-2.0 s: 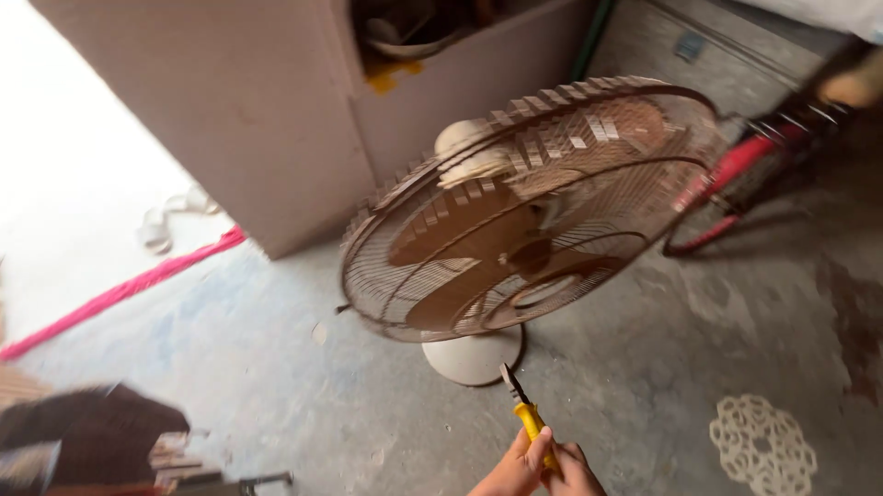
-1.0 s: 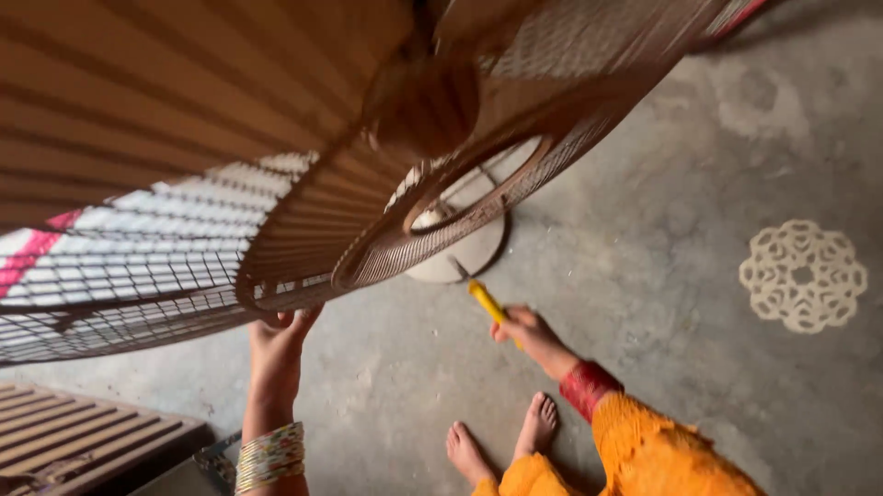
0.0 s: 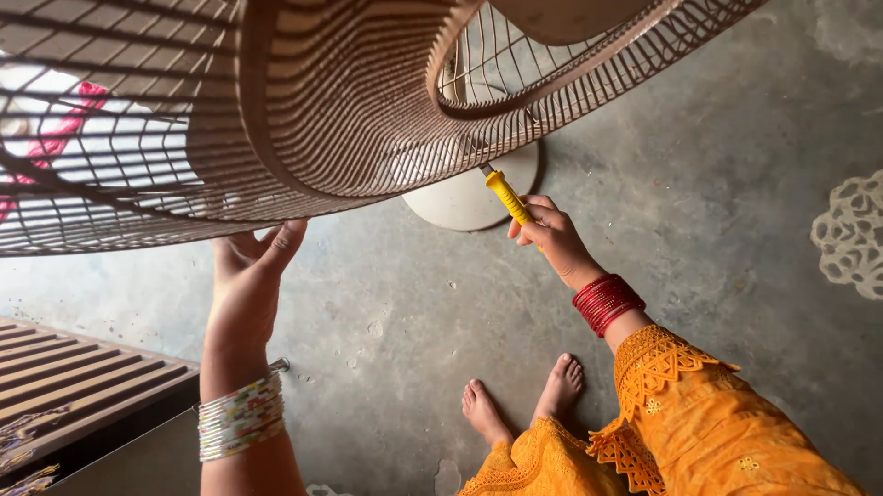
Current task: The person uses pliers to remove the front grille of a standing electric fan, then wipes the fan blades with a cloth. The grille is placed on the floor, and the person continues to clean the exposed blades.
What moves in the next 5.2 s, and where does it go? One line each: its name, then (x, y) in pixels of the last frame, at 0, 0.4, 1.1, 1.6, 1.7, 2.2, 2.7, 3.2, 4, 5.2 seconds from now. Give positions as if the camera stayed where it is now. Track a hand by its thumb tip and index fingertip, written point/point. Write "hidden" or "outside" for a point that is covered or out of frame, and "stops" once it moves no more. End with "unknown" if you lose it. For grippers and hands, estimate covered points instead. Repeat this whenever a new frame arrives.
yellow-handled pliers: (502, 192) (504, 182) (501, 175) (497, 175) (494, 176) (495, 177) (512, 159) (505, 168) (507, 168) (496, 146)
left hand: (300, 221)/(264, 175) (297, 219)/(240, 165) (296, 219)/(235, 166) (298, 217)/(237, 164) (297, 216)/(238, 163) (294, 216)/(252, 165) (294, 219)/(261, 166) (290, 219)/(264, 167) (287, 215)/(234, 160) (266, 222)/(218, 182)
right hand: (523, 225)/(516, 237) (524, 211)/(516, 225) (510, 205)/(509, 211) (488, 193)/(505, 206) (485, 194)/(498, 200) (489, 200)/(498, 202) (512, 177)/(514, 180) (503, 181)/(517, 154) (506, 181)/(509, 193) (514, 154)/(518, 157)

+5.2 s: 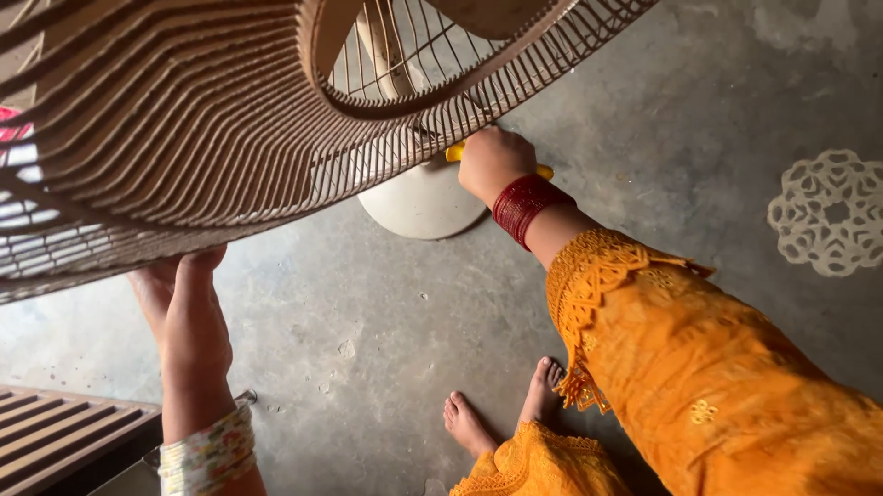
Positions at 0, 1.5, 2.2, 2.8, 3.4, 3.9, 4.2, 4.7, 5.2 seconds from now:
yellow-handled pliers: (458, 152) outside hidden hidden hidden hidden hidden hidden hidden
right hand: (475, 159)/(479, 161) outside unknown

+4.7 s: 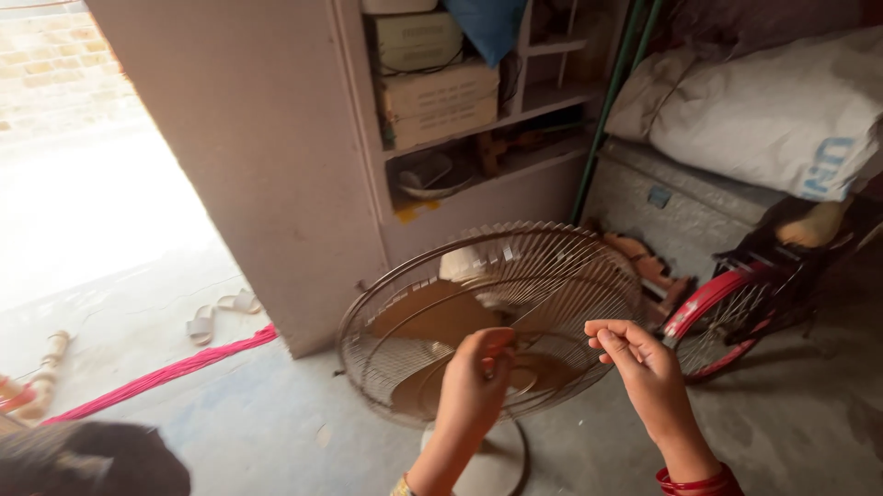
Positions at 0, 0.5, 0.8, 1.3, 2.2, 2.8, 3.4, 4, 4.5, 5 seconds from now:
left hand: (506, 353)/(506, 332) (493, 320)/(456, 307) (481, 319)/(440, 309) (462, 310)/(452, 309) (459, 306)/(451, 309) (480, 291)/(452, 307) (482, 295)/(455, 310) (412, 328)/(376, 340) (412, 322)/(378, 337) (414, 320)/(384, 341)
right hand: (603, 333)/(587, 328) (604, 280)/(604, 263) (590, 280)/(589, 255) (585, 278)/(581, 267) (587, 228)/(585, 215) (518, 215)/(529, 218) (593, 241)/(597, 236) (622, 308)/(628, 301) (618, 301)/(624, 293) (613, 298)/(625, 293)

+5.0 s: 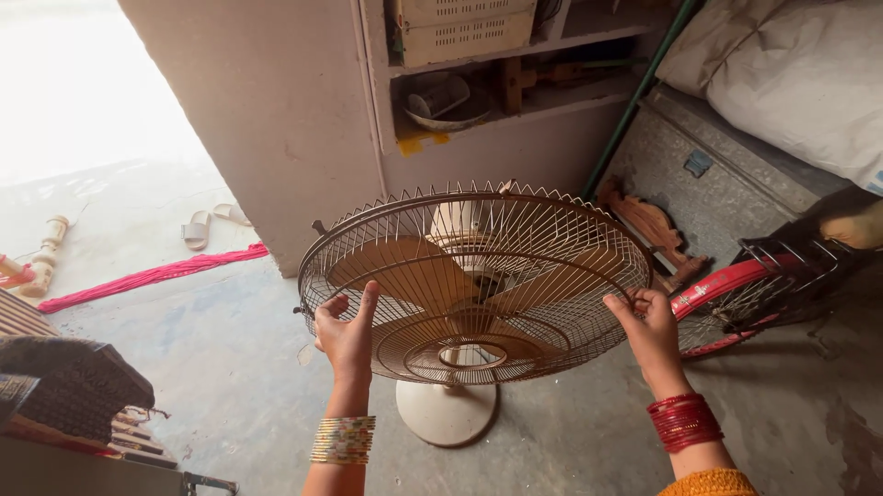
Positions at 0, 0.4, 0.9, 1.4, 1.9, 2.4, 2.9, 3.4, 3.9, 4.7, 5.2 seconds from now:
round wire front fan grille: (475, 304) (472, 307) (472, 303) (470, 309) (465, 310) (469, 325) (462, 375) (477, 375) (545, 405) outside outside
left hand: (374, 289)/(343, 302) (370, 286)/(341, 300) (374, 284)/(342, 296) (363, 286)/(339, 300) (353, 292)/(329, 304) (353, 315)/(332, 323) (314, 378)/(306, 373) (345, 404)/(331, 400) (419, 425)/(406, 410) (295, 482)/outside outside
right hand: (609, 298)/(627, 292) (610, 301)/(627, 296) (624, 289)/(627, 293) (644, 273)/(634, 289) (643, 291)/(633, 310) (648, 310)/(635, 328) (639, 384)/(628, 395) (679, 351)/(661, 362) (761, 397)/(742, 405) (592, 489)/outside outside

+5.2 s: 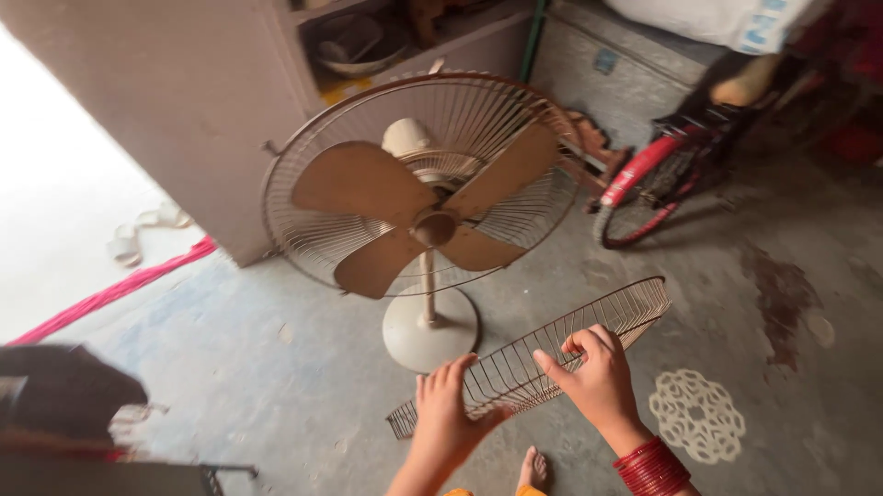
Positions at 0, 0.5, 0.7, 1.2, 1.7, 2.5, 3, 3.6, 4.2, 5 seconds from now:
round wire front fan grille: (531, 366) (610, 407) (645, 413) (706, 394) (669, 319) (616, 237) (604, 226) (608, 215) (608, 222) (606, 223)
left hand: (503, 412)/(466, 359) (627, 416)/(608, 386) (683, 416)/(669, 387) (749, 386)/(750, 361) (715, 290)/(722, 263) (670, 214)/(657, 199) (671, 205)/(655, 195) (669, 202)/(653, 193) (671, 202)/(655, 195) (673, 203)/(657, 199)
right hand: (541, 356)/(571, 355) (673, 399)/(695, 404) (736, 422)/(747, 416) (776, 409)/(782, 373) (724, 309)/(742, 304) (665, 188)/(668, 207) (639, 176)/(645, 196) (647, 163)/(651, 184) (653, 168)/(657, 180) (654, 188)/(666, 167)

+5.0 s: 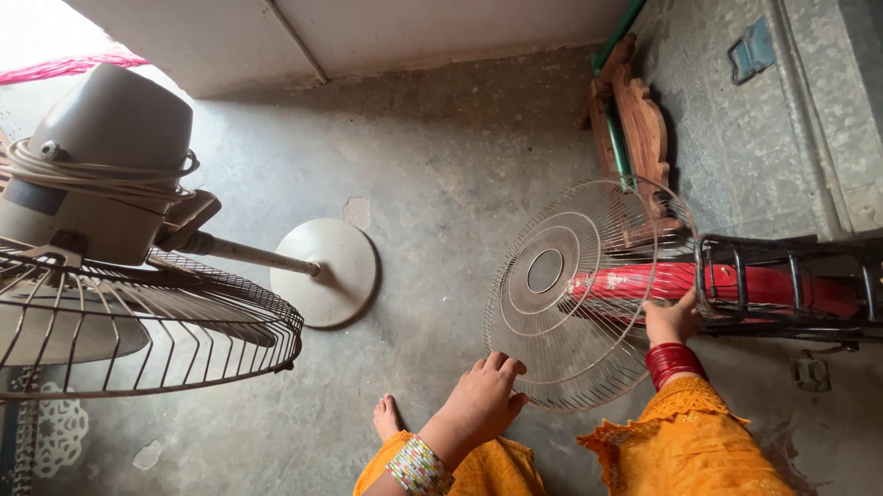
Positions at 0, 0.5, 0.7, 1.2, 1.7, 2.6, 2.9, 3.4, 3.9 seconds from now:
round wire front fan grille: (582, 287) (580, 284) (581, 285) (577, 259) stops
left hand: (523, 401)/(521, 371) (523, 408)/(520, 378) (522, 412)/(519, 381) (424, 432)/(420, 403) (133, 460)/(135, 431) (136, 415)/(138, 399) (147, 415)/(152, 401) (171, 384)/(179, 369) (193, 391)/(200, 377)
right hand: (646, 306)/(698, 288) (643, 308)/(678, 285) (633, 302)/(665, 281) (539, 309)/(542, 292) (382, 322)/(383, 310) (325, 307)/(337, 295) (312, 288)/(328, 277) (308, 289)/(314, 285) (322, 288)/(325, 280)

